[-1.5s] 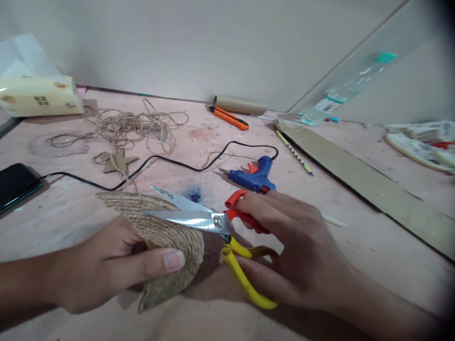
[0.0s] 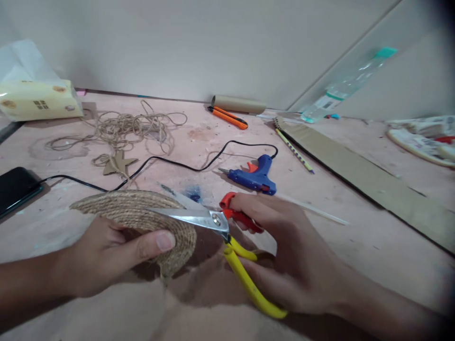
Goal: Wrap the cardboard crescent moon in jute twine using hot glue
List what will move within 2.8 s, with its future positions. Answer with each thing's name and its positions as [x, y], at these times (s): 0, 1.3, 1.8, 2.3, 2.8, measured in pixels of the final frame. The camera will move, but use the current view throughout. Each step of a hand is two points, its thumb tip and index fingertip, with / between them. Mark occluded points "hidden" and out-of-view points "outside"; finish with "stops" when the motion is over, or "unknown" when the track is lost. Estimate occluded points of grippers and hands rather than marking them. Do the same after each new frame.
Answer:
red and yellow handled scissors: [218, 221] [216, 215] [229, 203] [222, 211] [216, 202]
twine-wrapped cardboard crescent moon: [148, 215] hidden [147, 192] stops
right hand: [224, 241]/[241, 240] [219, 235]/[249, 246] [223, 222]/[244, 232] [222, 225]/[230, 206] [223, 214]/[234, 199]

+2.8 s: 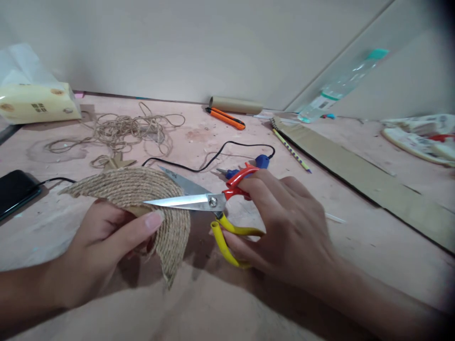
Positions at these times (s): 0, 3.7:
red and yellow handled scissors: [215, 203] [234, 246]
twine-wrapped cardboard crescent moon: [144, 191] [149, 211]
left hand: [161, 216]/[147, 248] [150, 223]/[157, 269]
right hand: [221, 214]/[232, 199] [222, 315]/[250, 282]

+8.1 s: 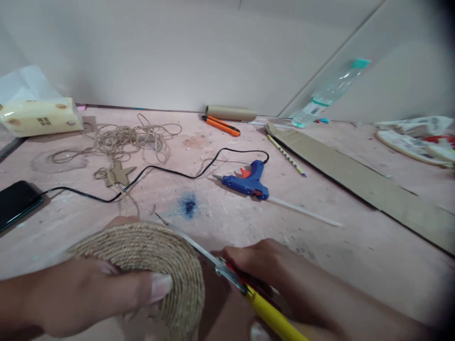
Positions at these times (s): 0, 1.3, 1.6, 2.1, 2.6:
twine-wrapped cardboard crescent moon: [156, 256] [155, 246] [158, 250] stops
left hand: [164, 284]/[126, 330] [186, 280]/[190, 321] [195, 280]/[209, 311] [193, 291]/[212, 314] [192, 293]/[187, 332]
right hand: [220, 315]/[240, 317] [205, 329]/[241, 326] outside/[231, 318] [214, 330]/[218, 331] [214, 316]/[219, 308]

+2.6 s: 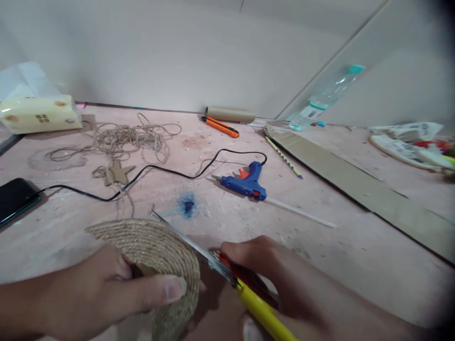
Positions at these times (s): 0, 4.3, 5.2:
red and yellow handled scissors: [224, 271] [228, 281] [223, 278]
twine-wrapped cardboard crescent moon: [158, 249] hidden [175, 272]
right hand: [213, 314]/[217, 307] outside/[236, 326] [199, 322]/[245, 326]

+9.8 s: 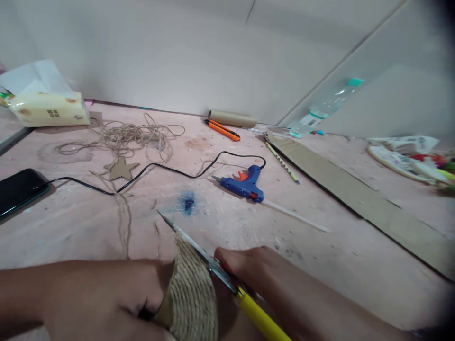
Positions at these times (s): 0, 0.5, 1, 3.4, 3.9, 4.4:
red and yellow handled scissors: [224, 277] [229, 272] [227, 272] [220, 287] [229, 269] [231, 263]
twine-wrapped cardboard crescent moon: [192, 298] [198, 295] [195, 294] hidden hidden [184, 269]
right hand: outside/[231, 318] outside/[225, 315] outside/[228, 315] outside/[235, 334] outside/[238, 296] [210, 308]/[247, 287]

